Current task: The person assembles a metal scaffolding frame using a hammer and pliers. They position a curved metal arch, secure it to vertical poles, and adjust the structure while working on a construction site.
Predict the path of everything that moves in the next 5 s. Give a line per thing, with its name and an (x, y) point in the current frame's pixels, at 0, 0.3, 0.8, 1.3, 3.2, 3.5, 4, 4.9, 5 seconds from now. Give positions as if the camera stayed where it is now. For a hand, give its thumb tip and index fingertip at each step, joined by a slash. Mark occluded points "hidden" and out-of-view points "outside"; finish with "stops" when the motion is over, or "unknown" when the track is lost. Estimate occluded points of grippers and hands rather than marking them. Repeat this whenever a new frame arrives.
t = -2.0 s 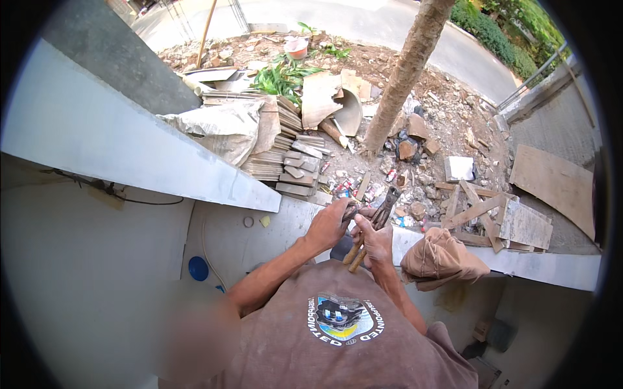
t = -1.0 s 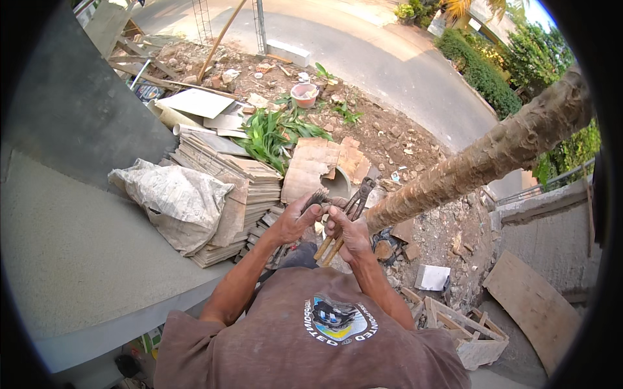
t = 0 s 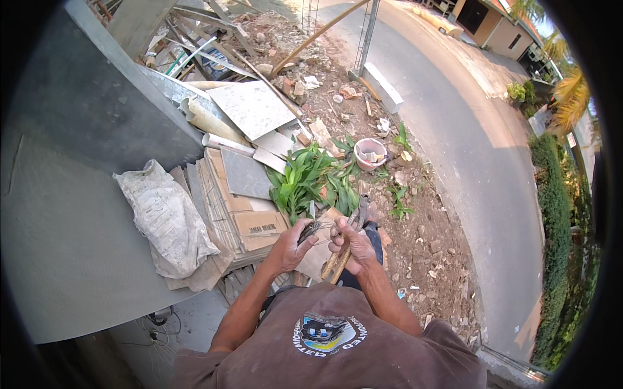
metal pincer pliers with yellowish handles: (349, 238) (409, 184) (432, 114) (381, 64) (307, 5) (306, 7) (305, 10) (289, 2) (291, 3)
thin metal tie wire: (311, 230) (379, 177) (399, 112) (351, 61) (286, 11) (279, 4) outside outside outside
left hand: (318, 239)/(312, 225) (388, 181)/(377, 173) (409, 117)/(397, 108) (356, 62)/(349, 59) (278, 8)/(281, 10) (274, 2)/(274, 5) outside outside outside/(264, 0)
right hand: (341, 220)/(338, 224) (401, 170)/(400, 174) (422, 108)/(421, 108) (371, 58)/(372, 58) (301, 6)/(299, 8) (302, 8)/(298, 9) (302, 11)/(299, 15) (289, 3)/(286, 7) (291, 4)/(289, 8)

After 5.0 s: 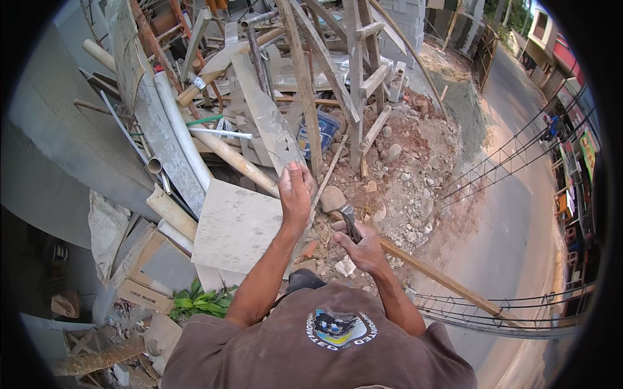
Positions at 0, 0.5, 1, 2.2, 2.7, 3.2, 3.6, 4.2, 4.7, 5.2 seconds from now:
metal pincer pliers with yellowish handles: (350, 226) (359, 238) (390, 237) (402, 253) (426, 265) (429, 277) (415, 263) (399, 252) (374, 192) (385, 116)
thin metal tie wire: (298, 162) (282, 189) (325, 231) (377, 255) (401, 263) (402, 276) (384, 260) (375, 245) (359, 183) (364, 113)
left hand: (294, 164)/(306, 175) (263, 170)/(272, 173) (310, 213)/(319, 221) (378, 246)/(372, 262) (401, 254)/(391, 275) (401, 270)/(395, 281) (381, 262)/(383, 257) (368, 242)/(364, 243) (359, 179)/(359, 183) (362, 104)/(360, 112)
right hand: (335, 235)/(337, 228) (341, 245)/(345, 243) (379, 237)/(381, 235) (384, 257)/(382, 248) (400, 264)/(402, 253) (407, 266)/(408, 267) (401, 255)/(398, 264) (391, 253)/(392, 243) (382, 199)/(374, 187) (392, 118)/(386, 114)

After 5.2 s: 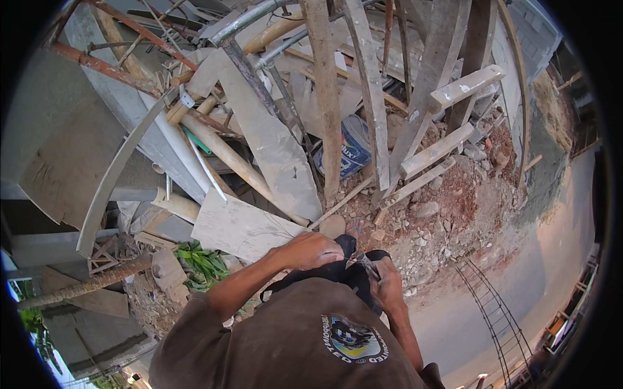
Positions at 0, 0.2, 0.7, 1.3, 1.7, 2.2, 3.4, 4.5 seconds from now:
metal pincer pliers with yellowish handles: (370, 268) (393, 257) (413, 226) (303, 145) (234, 61) (240, 46) (161, 188) (214, 249)
thin metal tie wire: (341, 258) (339, 242) (372, 246) (323, 322) (340, 333) (356, 333) (336, 314) hidden
left hand: (337, 257)/(336, 254) (344, 242)/(343, 242) (372, 256)/(369, 253) (323, 315)/(327, 315) (342, 340)/(350, 336) (364, 349)/(370, 345) (337, 315)/(344, 310) unknown
right hand: (374, 277)/(372, 268) (395, 260)/(392, 254) (410, 230)/(413, 230) (305, 151)/(300, 149) (237, 79)/(238, 63) (242, 65)/(242, 52) (168, 194)/(162, 195) (207, 267)/(212, 261)

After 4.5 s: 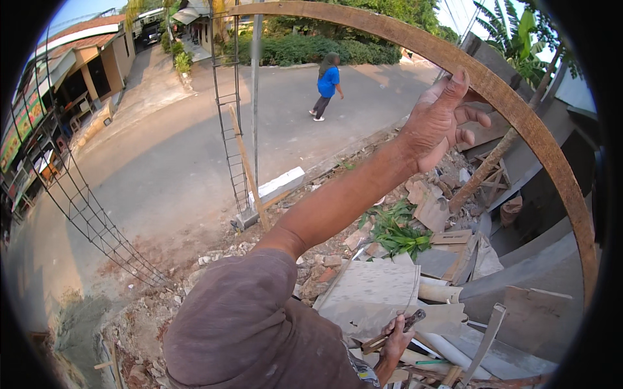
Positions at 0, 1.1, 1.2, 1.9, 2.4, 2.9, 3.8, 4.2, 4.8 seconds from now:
metal pincer pliers with yellowish handles: (397, 330) (389, 340) (388, 342) (380, 353) (458, 363) (473, 339) (425, 325) (416, 342) (415, 348)
thin metal tie wire: hidden hidden hidden hidden hidden hidden (417, 300) (398, 299) (394, 299)
left hand: (461, 78)/(478, 89) (478, 69)/(484, 80) (477, 72)/(482, 83) (473, 64)/(481, 74) (474, 68)/(484, 78) (458, 55)/(470, 88) (412, 287)/(417, 283) (386, 283)/(385, 283) (381, 282)/(378, 277)
right hand: (401, 314)/(398, 315) (396, 325)/(392, 324) (396, 327)/(392, 326) (396, 339)/(393, 339) (478, 359)/(479, 351) (498, 321)/(494, 310) (421, 312)/(410, 309) (405, 325)/(405, 318) (406, 334)/(403, 332)

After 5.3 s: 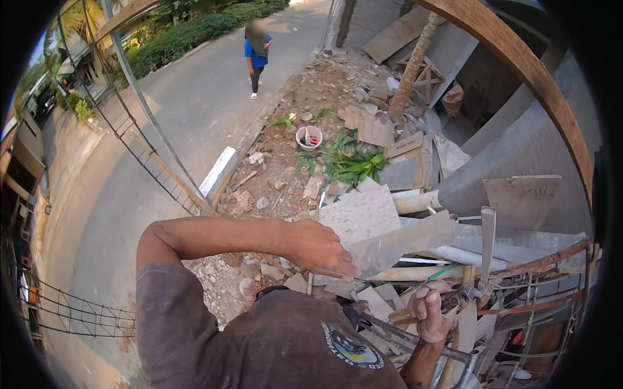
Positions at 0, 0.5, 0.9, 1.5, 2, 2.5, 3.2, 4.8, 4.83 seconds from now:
metal pincer pliers with yellowish handles: (443, 303) (441, 293) (422, 315) (402, 320) (426, 325) (408, 323) (395, 326) (430, 330) (430, 330)
thin metal tie wire: (375, 283) (401, 263) (387, 262) (397, 272) (408, 274) (390, 278) (378, 275) (400, 282) (401, 282)
left hand: (338, 268)/(346, 263) (357, 244)/(366, 242) (363, 238)/(362, 227) (391, 244)/(390, 234) (386, 256)/(385, 246) (373, 245)/(384, 247) (378, 257)/(370, 246) (378, 259)/(375, 246) (378, 258)/(375, 245)
right hand: (427, 292)/(416, 296) (429, 283)/(425, 284) (407, 306)/(401, 303) (398, 312)/(389, 314) (425, 307)/(421, 300) (397, 312)/(389, 311) (386, 316)/(376, 317) (427, 313)/(417, 313) (428, 314)/(418, 313)

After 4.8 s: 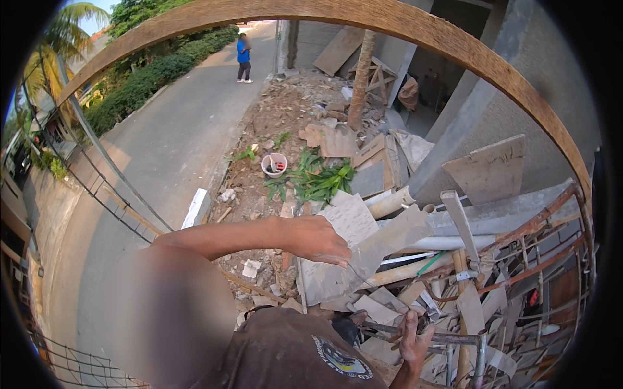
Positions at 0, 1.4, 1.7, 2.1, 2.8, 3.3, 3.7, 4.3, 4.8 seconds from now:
metal pincer pliers with yellowish handles: (419, 326) (404, 332) (451, 336) (437, 341) (414, 349) (404, 329) (415, 321) (418, 321) (422, 311)
thin metal tie wire: (373, 287) (382, 271) (404, 275) (399, 280) (364, 277) (345, 282) (363, 270) (401, 309) hidden
left hand: (341, 269)/(337, 257) (359, 230)/(357, 217) (359, 248)/(361, 237) (357, 251)/(358, 239) (330, 230)/(329, 224) (306, 244)/(307, 231) (313, 259)/(314, 254) (396, 309)/(385, 313) (443, 270)/(443, 264)
right hand: (411, 311)/(402, 312) (391, 326)/(389, 327) (441, 320)/(432, 322) (441, 325)/(428, 330) (399, 345)/(398, 348) (391, 323)/(388, 329) (412, 306)/(406, 306) (422, 305)/(420, 298) (424, 300)/(425, 297)

